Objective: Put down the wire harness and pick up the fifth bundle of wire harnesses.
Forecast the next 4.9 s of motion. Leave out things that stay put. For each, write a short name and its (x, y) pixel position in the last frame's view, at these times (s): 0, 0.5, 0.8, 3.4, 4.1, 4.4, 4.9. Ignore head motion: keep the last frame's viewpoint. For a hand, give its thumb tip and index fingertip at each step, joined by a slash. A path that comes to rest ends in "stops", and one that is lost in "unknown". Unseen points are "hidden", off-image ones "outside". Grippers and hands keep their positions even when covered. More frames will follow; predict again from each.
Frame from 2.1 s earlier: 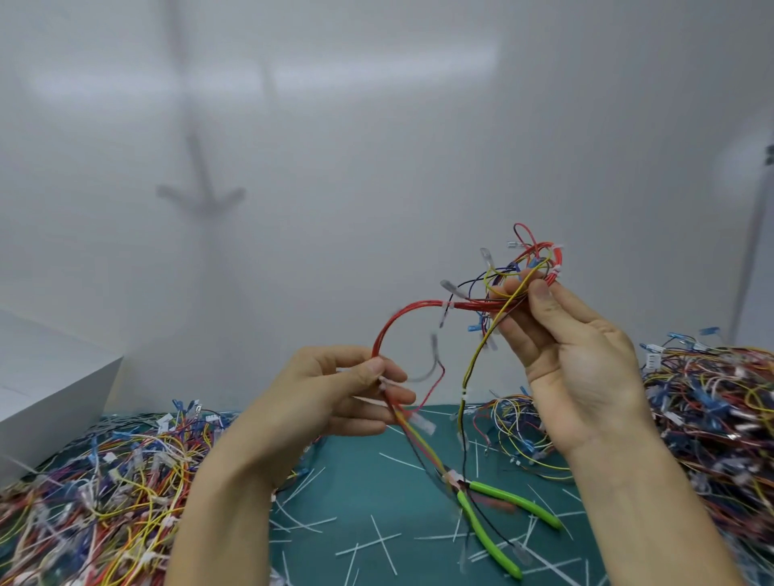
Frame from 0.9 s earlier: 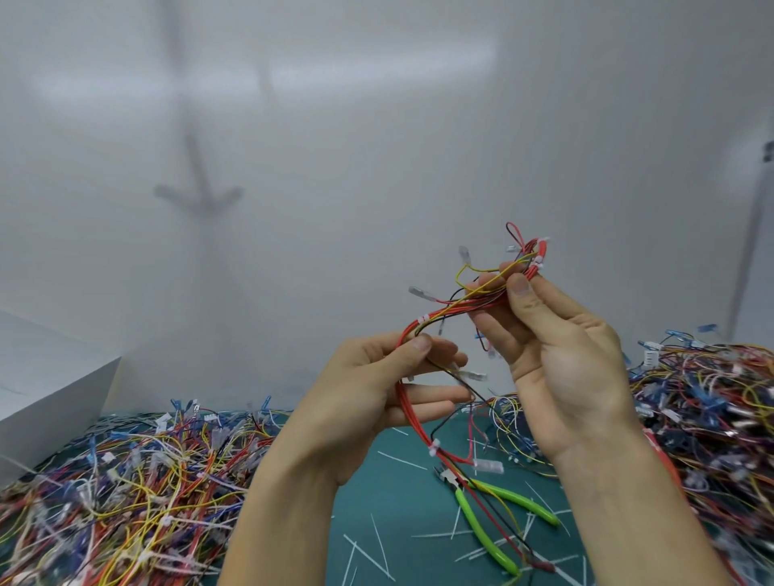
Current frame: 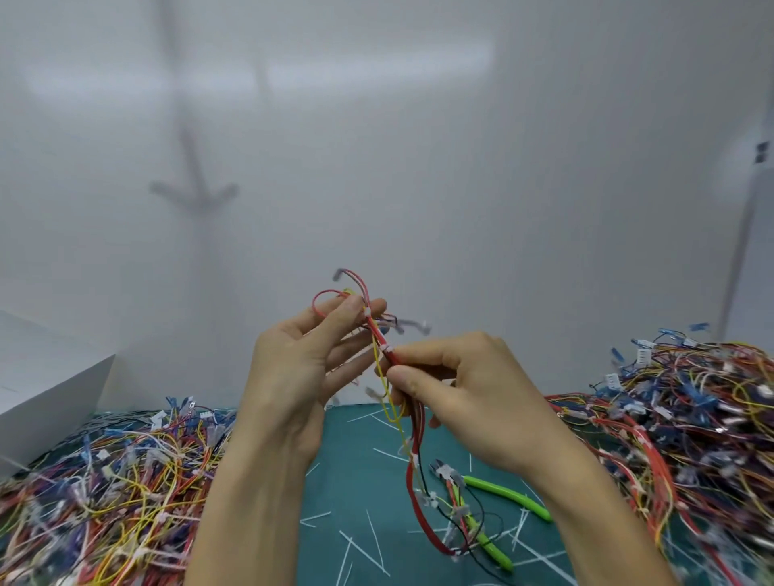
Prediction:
red and yellow wire harness: (393, 360) (369, 310) (351, 289) (644, 437) stops
left hand: (362, 302)/(371, 301) (337, 279)/(307, 250) (318, 275)/(277, 249) (368, 392)/(361, 403) (225, 426)/(213, 419) (219, 449)/(209, 446) (194, 416)/(213, 421)
right hand: (392, 367)/(387, 384) (402, 364)/(407, 376) (425, 300)/(430, 311) (445, 354)/(424, 340) (426, 349)/(415, 358) (425, 352)/(415, 365) (421, 356)/(411, 371)

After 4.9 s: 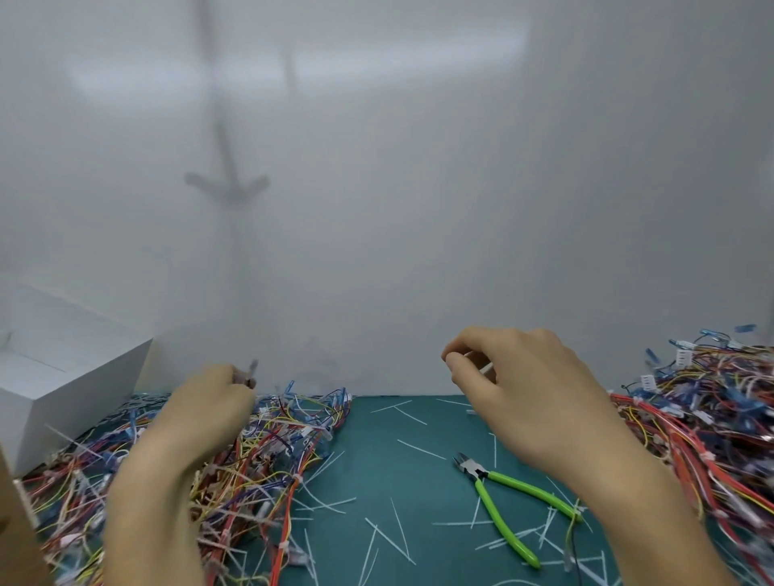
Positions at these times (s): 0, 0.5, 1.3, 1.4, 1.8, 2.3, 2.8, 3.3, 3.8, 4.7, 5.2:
red and yellow wire harness with blue connectors: (239, 441) (274, 407) (490, 359) (505, 358) (535, 355) (541, 355) (480, 372) (514, 346) (455, 405) (422, 400) (483, 395)
left hand: (229, 400)/(246, 406) (310, 343)/(310, 329) (416, 339)/(419, 301) (411, 356)/(412, 315) (379, 408)/(371, 424) (357, 406)/(359, 408) (378, 327)/(383, 325) (349, 309)/(372, 330) (332, 300)/(329, 285) (442, 311)/(446, 288) (380, 437)/(370, 441)
right hand: (455, 349)/(443, 364) (413, 373)/(408, 381) (491, 306)/(470, 311) (503, 302)/(481, 309) (537, 292)/(514, 300) (540, 292)/(519, 305) (448, 321)/(433, 338) (499, 293)/(485, 294) (454, 390)/(441, 387) (404, 338)/(411, 366) (468, 329)/(466, 335)

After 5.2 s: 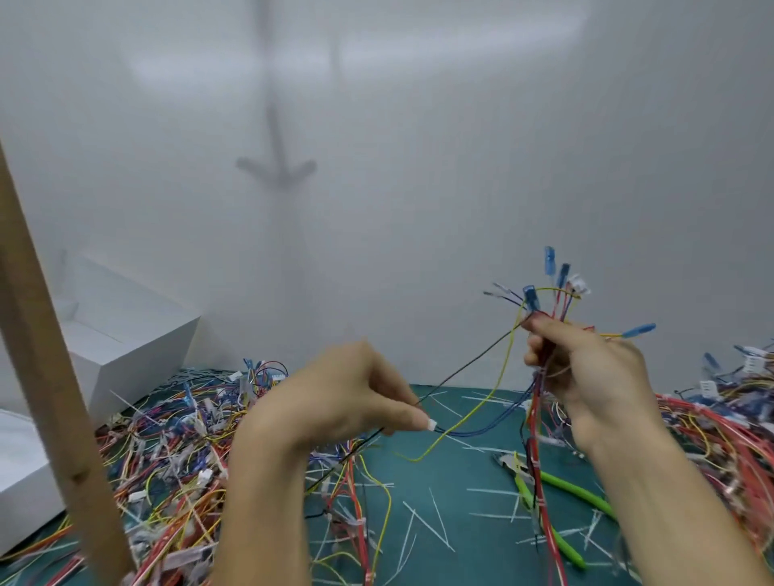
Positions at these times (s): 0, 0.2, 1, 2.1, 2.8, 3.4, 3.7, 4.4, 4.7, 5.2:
red and yellow wire harness with blue connectors: (539, 387) (551, 390) (511, 400) (613, 388) (556, 366) (520, 320) (557, 308) (554, 391) (530, 438) (542, 465)
red wire harness with yellow lead: (353, 493) (353, 493) (353, 493) (353, 493) (353, 493) (353, 493) (353, 493) (353, 493) (353, 493) (365, 573)
left hand: (430, 421)/(420, 424) (398, 426)/(386, 431) (461, 299)/(472, 289) (367, 427)/(382, 413) (533, 345)/(524, 313) (465, 222)/(462, 230) (423, 186)/(428, 194) (437, 341)/(443, 372) (440, 456)/(426, 479) (408, 491)/(363, 504)
right hand: (522, 319)/(521, 325) (539, 320)/(536, 323) (469, 322)/(470, 347) (630, 303)/(585, 240) (528, 303)/(548, 284) (453, 380)/(501, 330) (515, 327)/(513, 368) (526, 335)/(518, 345) (508, 376)/(518, 390) (422, 484)/(437, 506)

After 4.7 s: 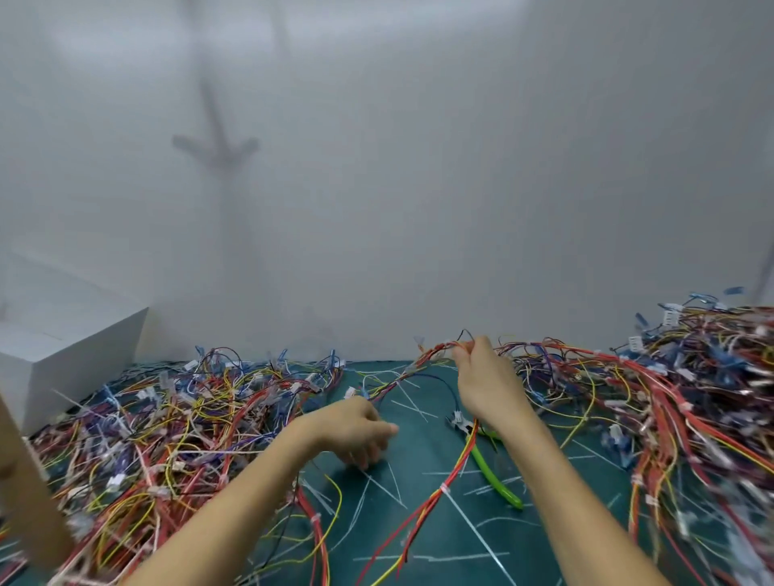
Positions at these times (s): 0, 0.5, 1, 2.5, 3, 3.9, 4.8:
red and yellow wire harness with blue connectors: (474, 399) (484, 421) (494, 424) (467, 393) (446, 399) (448, 362) (478, 321)
red wire harness with yellow lead: (310, 510) (305, 516) (320, 455) (324, 469) hidden hidden hidden
left hand: (395, 424)/(383, 447) (365, 458)/(321, 476) (296, 334)/(310, 376) (369, 398)/(369, 384) (305, 399)/(321, 390) (362, 262)/(363, 261) (378, 278)/(368, 264)
right hand: (455, 344)/(467, 357) (374, 449)/(389, 469) (373, 499)/(373, 504) (465, 351)/(452, 365) (437, 394)/(438, 420) (430, 417)/(423, 424) (463, 281)/(445, 300)

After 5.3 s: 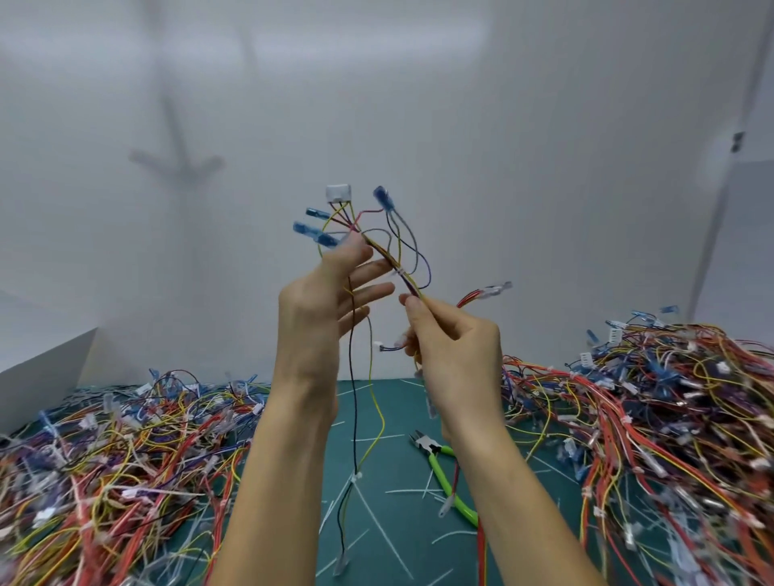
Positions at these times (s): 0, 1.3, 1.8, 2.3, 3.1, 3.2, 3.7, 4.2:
red and yellow wire harness with blue connectors: (426, 317) (423, 322) (465, 301) (463, 305) (473, 304) (479, 299) (471, 305) (450, 291)
left hand: (360, 246)/(382, 251) (353, 276)/(368, 280) (365, 377)/(371, 388) (356, 340)/(358, 340) (439, 444)/(420, 433) (413, 464)/(411, 450) (327, 325)/(338, 325) (309, 280)/(321, 267)
right hand: (411, 296)/(393, 298) (416, 308)/(410, 312) (461, 278)/(453, 274) (462, 281)/(452, 280) (485, 272)/(480, 265) (494, 271)/(489, 268) (506, 272)/(499, 271) (494, 268)/(485, 264)

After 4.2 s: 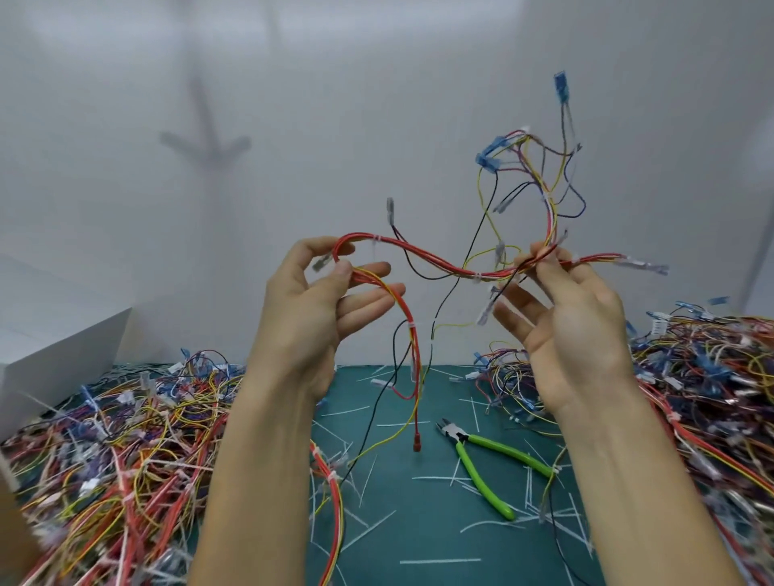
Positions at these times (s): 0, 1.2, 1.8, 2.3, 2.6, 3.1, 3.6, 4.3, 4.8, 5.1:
red and yellow wire harness with blue connectors: (490, 275) (471, 297) (458, 304) (478, 305) (482, 290) (434, 306) (473, 289) (405, 307) (372, 287) (382, 285)
red wire harness with yellow lead: (331, 477) (268, 502) (245, 446) hidden hidden hidden hidden hidden hidden hidden
left hand: (342, 262)/(354, 249) (270, 437)/(281, 414) (268, 414)/(277, 399) (346, 261)/(381, 241) (415, 254)/(418, 232) (427, 259)/(413, 239) (432, 303)/(427, 285) (408, 288)/(409, 281) (343, 251)/(340, 242) (345, 249)/(346, 241)
right hand: (538, 252)/(529, 247) (501, 277)/(489, 270) (486, 281)/(467, 279) (482, 279)/(479, 275) (482, 265)/(485, 265) (437, 314)/(428, 314) (474, 267)/(474, 260) (464, 281)/(473, 253) (427, 357)/(417, 371) (453, 346)/(424, 377)

